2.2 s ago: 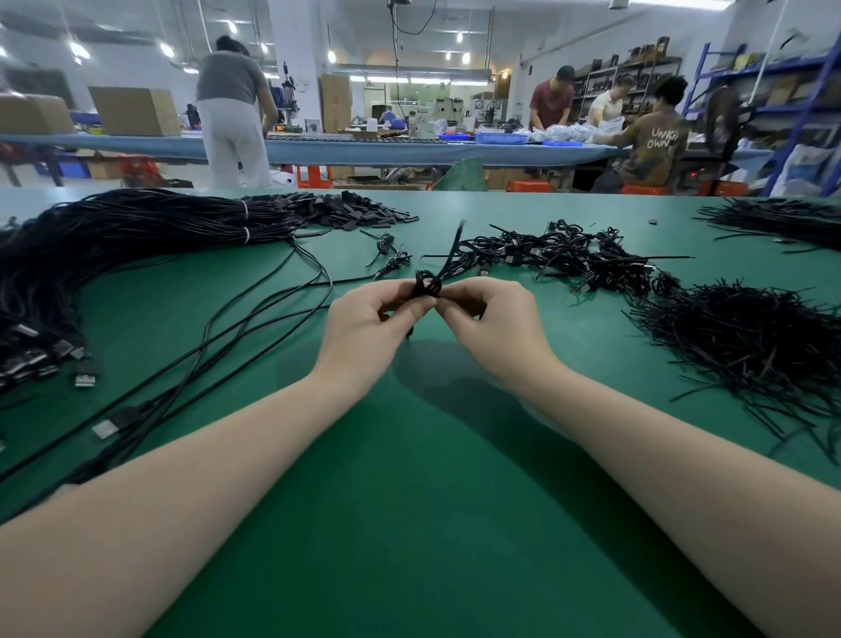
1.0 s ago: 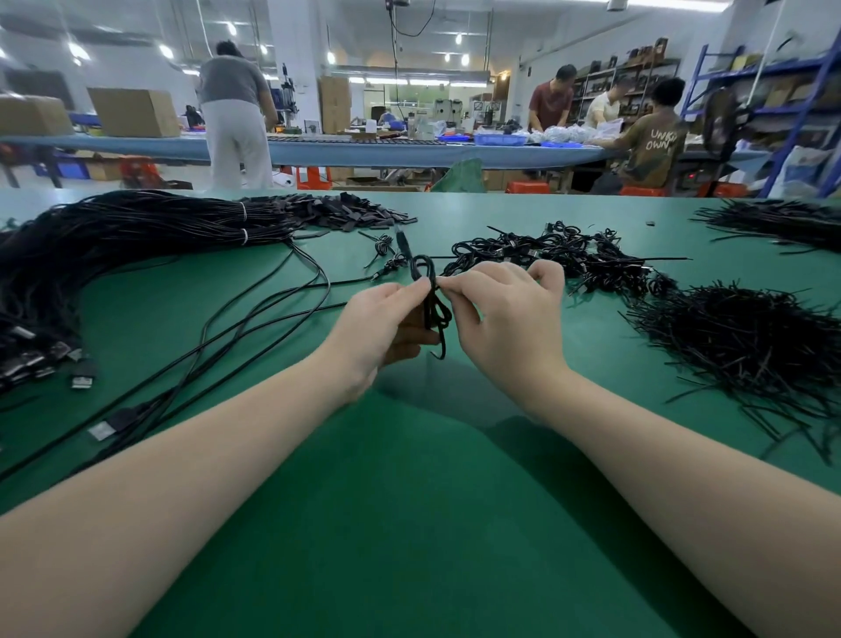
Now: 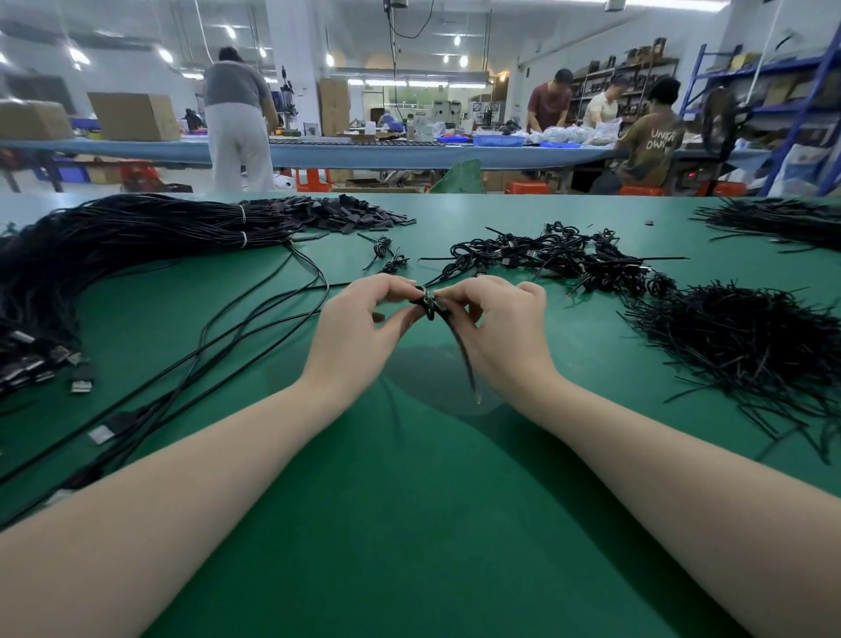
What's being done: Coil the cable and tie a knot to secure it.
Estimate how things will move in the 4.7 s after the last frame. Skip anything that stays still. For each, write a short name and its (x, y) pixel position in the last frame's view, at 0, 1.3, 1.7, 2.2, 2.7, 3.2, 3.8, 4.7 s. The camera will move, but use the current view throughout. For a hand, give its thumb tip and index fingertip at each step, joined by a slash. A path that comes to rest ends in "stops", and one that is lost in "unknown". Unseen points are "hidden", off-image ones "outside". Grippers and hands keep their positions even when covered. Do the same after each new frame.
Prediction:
black USB cable: (428, 304) (424, 289) (457, 250) hidden hidden hidden hidden hidden
black USB cable: hidden hidden hidden hidden (291, 244) (405, 316) (407, 310) (377, 274)
left hand: (423, 304)/(428, 294) (425, 272)/(435, 318) (413, 317)/(411, 350) unknown
right hand: (443, 295)/(434, 299) (449, 277)/(445, 291) (467, 227)/(463, 232) (233, 365)/(220, 343) (313, 233)/(328, 244) (435, 324)/(429, 337) (430, 301)/(439, 331) (430, 323)/(419, 340)

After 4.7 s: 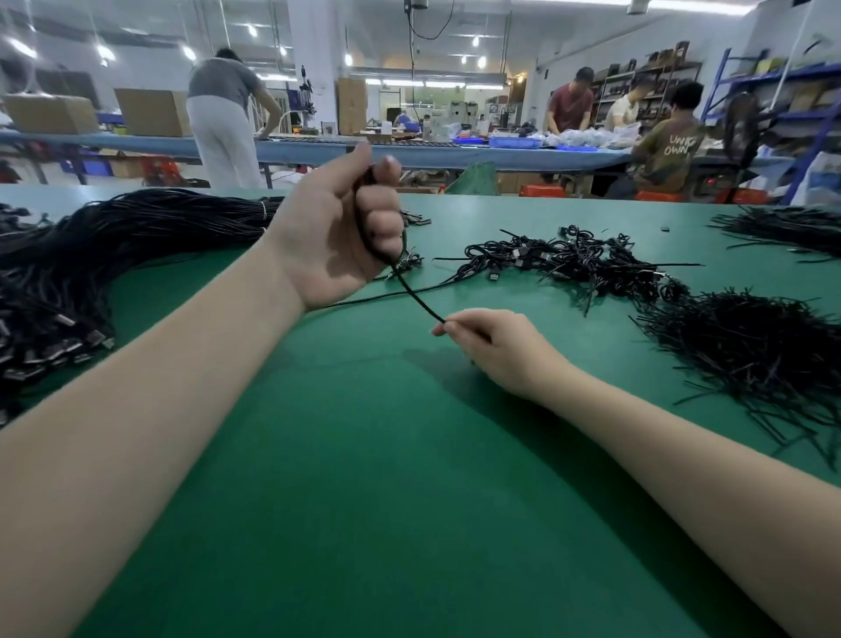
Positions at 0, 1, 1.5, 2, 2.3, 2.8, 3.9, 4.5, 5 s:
black USB cable: (398, 274) (403, 318) (421, 299) (424, 306) (436, 307) (450, 332) (428, 300) (423, 282) (427, 298)
left hand: (383, 147)/(400, 166) (415, 267)/(431, 282) (416, 255)/(435, 281) (427, 267)/(441, 289) (436, 275)/(461, 299) (436, 332)/(428, 318) (424, 308)/(406, 335) (424, 297)/(404, 322) (432, 308)/(412, 330)
right hand: (446, 323)/(435, 338) (425, 308)/(419, 318) (435, 299)/(431, 311) (400, 330)/(419, 343) (434, 314)/(448, 325) (446, 333)/(466, 348) (713, 322)/(734, 321) (444, 295)/(438, 294) (437, 300)/(433, 314)

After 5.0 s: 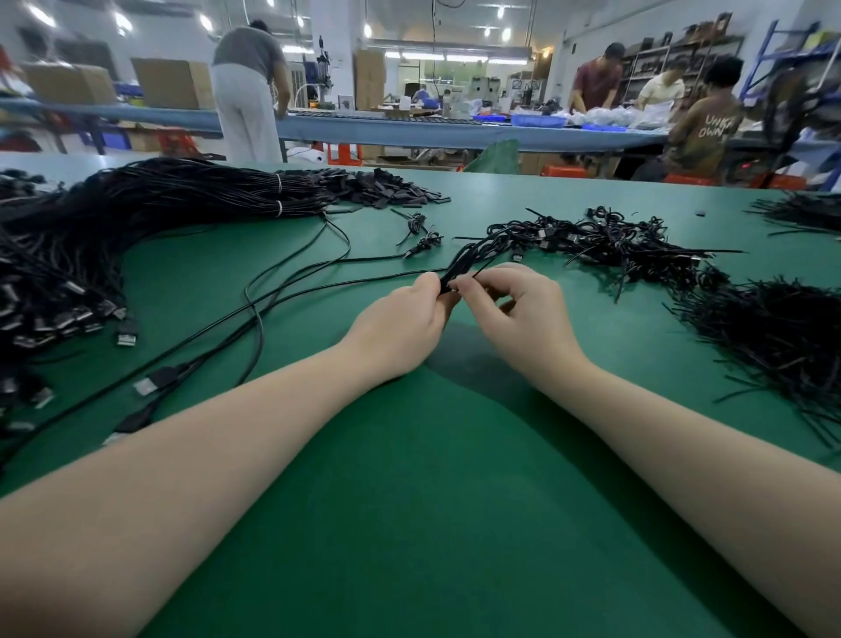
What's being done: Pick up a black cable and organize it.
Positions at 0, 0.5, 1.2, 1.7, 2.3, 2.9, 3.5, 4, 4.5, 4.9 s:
black USB cable: (449, 276) (450, 284) (473, 307) (507, 268) (462, 257) (462, 287) (471, 284) (483, 264) (467, 292) (472, 266)
black twist tie: (456, 285) (476, 273) (478, 282) (501, 300) (464, 272) (470, 282) (476, 269) (490, 275) (478, 279) (480, 273)
left hand: (454, 287)/(432, 309) (457, 287)/(442, 308) (469, 306)/(446, 308) (500, 280)/(480, 312) (455, 268)/(459, 299) (463, 264)/(475, 310) (450, 266)/(486, 259) (483, 281)/(484, 274) (462, 287)/(489, 257) (478, 280)/(484, 272)
right hand: (460, 278)/(455, 293) (459, 283)/(450, 285) (467, 283)/(481, 286) (509, 282)/(505, 291) (463, 275)/(467, 292) (482, 278)/(478, 287) (489, 271)/(478, 269) (501, 274)/(492, 274) (495, 282)/(490, 282) (496, 271)/(493, 274)

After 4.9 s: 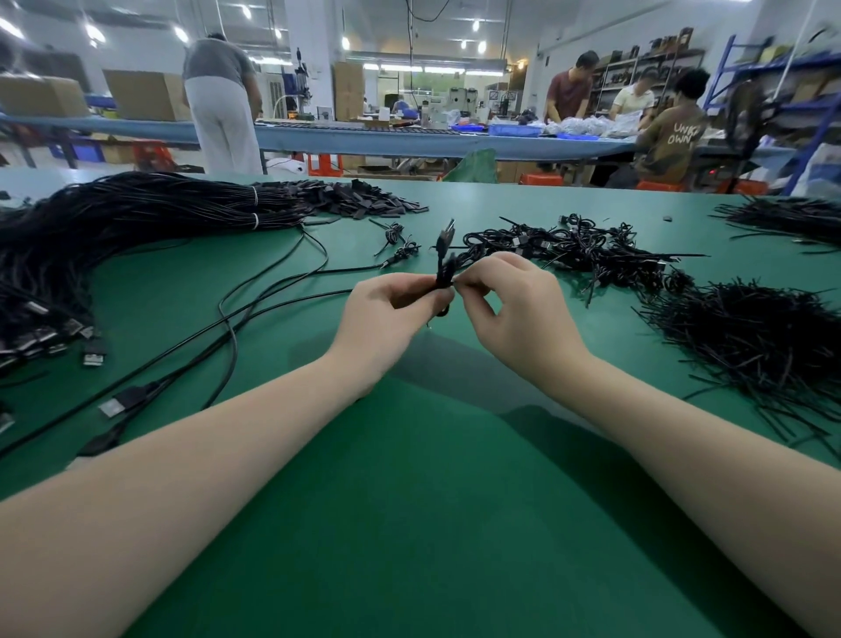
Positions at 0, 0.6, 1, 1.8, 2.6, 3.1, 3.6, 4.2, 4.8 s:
black USB cable: (444, 276) (447, 302) (447, 277) hidden hidden hidden hidden hidden hidden
black USB cable: (218, 306) (218, 306) (218, 306) (275, 243) (258, 343) (331, 353) (451, 303) (426, 140) (448, 164)
left hand: (450, 290)/(455, 282) (436, 307)/(460, 277) (448, 280)/(455, 291) (360, 282)/(359, 286) (308, 340)/(339, 328) (322, 348)/(311, 342) (446, 300)/(453, 274) (353, 48)/(416, 90) (428, 135)/(456, 199)
right hand: (467, 280)/(464, 283) (466, 286)/(464, 288) (467, 275)/(467, 281) (585, 251)/(596, 251) (474, 316)/(472, 302) (473, 319)/(468, 317) (470, 246)/(462, 292) (428, 158)/(435, 232) (458, 170)/(434, 197)

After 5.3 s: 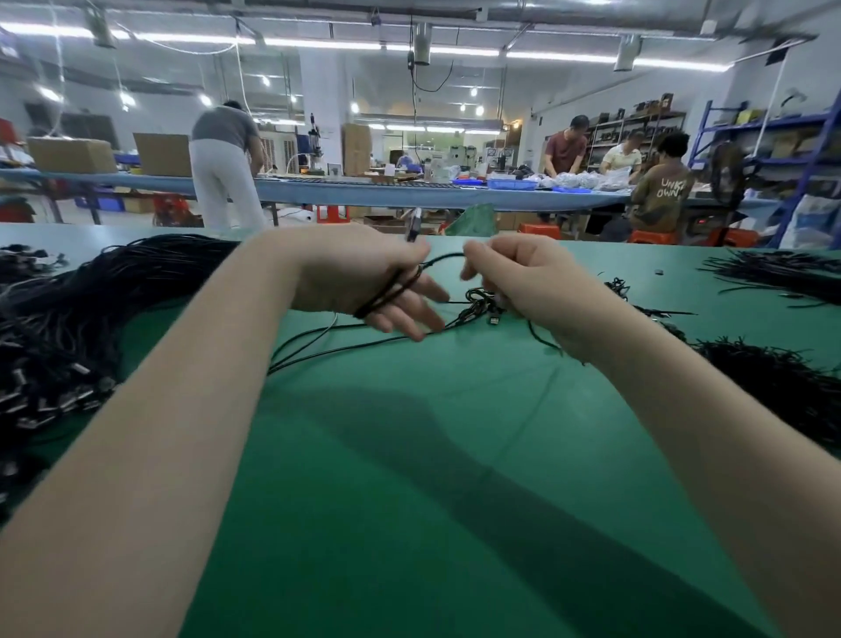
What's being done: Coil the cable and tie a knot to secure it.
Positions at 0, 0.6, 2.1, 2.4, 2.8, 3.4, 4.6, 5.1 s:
black USB cable: (401, 283) (411, 296) (455, 275) (465, 278) (501, 343) (486, 356) (480, 345) (524, 384)
black twist tie: hidden hidden hidden hidden hidden hidden (489, 348) (522, 365)
left hand: (435, 241)/(446, 308) (456, 246)/(458, 307) (469, 226)/(493, 258) (470, 241)/(495, 266) (473, 341)/(506, 327) (471, 354)/(463, 364) (478, 351)/(458, 373) (515, 379)/(497, 379)
right hand: (465, 238)/(463, 280) (475, 240)/(475, 276) (427, 279)/(431, 300) (465, 285)/(470, 301) (484, 341)/(505, 370) (599, 338)/(619, 315) (486, 329)/(492, 328) (519, 354)/(528, 360)

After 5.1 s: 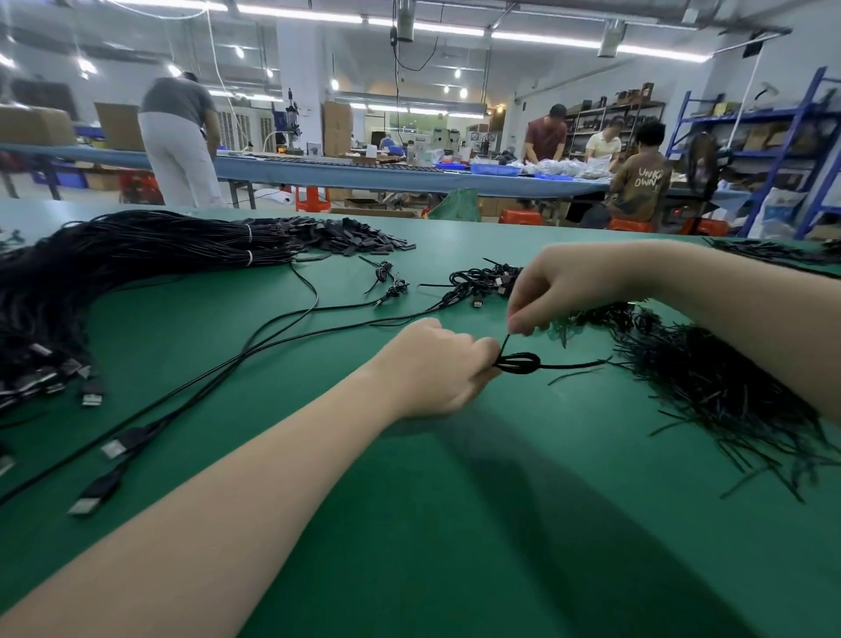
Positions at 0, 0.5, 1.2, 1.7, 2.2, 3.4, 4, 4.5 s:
black USB cable: (506, 363) (432, 295) (445, 303) (451, 308) (440, 317) (447, 322) (444, 319) (448, 303)
black twist tie: (505, 343) (434, 308) (450, 314) (456, 317) (450, 316) (454, 307) (447, 309) (456, 306)
left hand: (497, 358)/(479, 359) (426, 299)/(431, 305) (441, 306)/(447, 320) (429, 296)/(455, 315) (426, 298)/(456, 322) (442, 322)/(454, 292) (439, 297)/(429, 287) (451, 304)/(453, 311)
right hand: (501, 332)/(510, 339) (435, 312)/(435, 321) (451, 314)/(452, 321) (460, 315)/(455, 321) (460, 318)/(450, 323) (467, 306)/(461, 305) stops

